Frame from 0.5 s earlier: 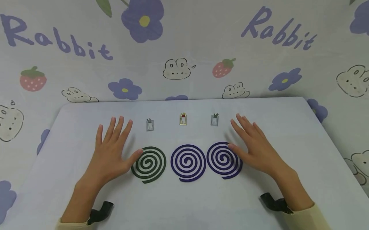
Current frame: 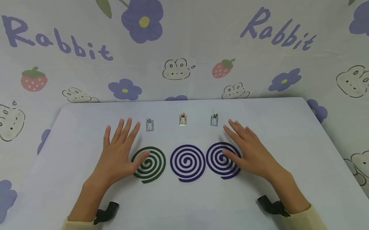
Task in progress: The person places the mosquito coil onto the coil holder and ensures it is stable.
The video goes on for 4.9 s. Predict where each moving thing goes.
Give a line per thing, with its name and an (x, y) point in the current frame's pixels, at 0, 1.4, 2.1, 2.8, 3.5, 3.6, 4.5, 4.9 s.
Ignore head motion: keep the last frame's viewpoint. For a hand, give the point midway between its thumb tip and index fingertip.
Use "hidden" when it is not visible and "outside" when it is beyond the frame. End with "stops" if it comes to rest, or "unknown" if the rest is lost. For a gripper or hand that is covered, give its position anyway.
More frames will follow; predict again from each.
left hand: (151, 137) (212, 154) (219, 158) (218, 159) (215, 158) stops
right hand: (223, 138) (223, 147) (223, 148) (224, 149) (227, 148) (227, 148) (232, 151) (227, 155)

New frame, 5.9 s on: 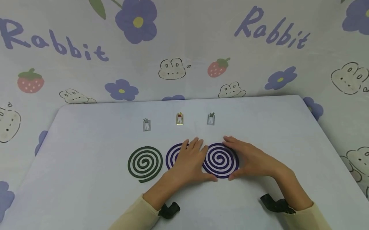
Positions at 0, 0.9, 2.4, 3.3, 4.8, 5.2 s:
purple spiral mosquito coil: (220, 160) (222, 157) (215, 141) (214, 119) (214, 111) (214, 113)
left hand: (213, 157) (214, 155) (209, 140) (207, 118) (209, 112) (211, 113)
right hand: (225, 156) (226, 154) (221, 141) (219, 119) (219, 113) (219, 112)

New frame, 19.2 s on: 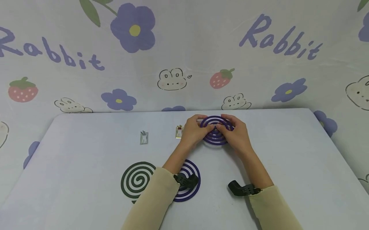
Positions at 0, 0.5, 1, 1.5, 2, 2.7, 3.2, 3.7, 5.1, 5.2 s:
left hand: (211, 121) (210, 118) (209, 117) (211, 116) (210, 118) (215, 120) (212, 124) (200, 134) (180, 176) (179, 176)
right hand: (220, 120) (221, 120) (223, 117) (224, 116) (224, 119) (230, 121) (231, 120) (229, 120) (188, 173) (189, 173)

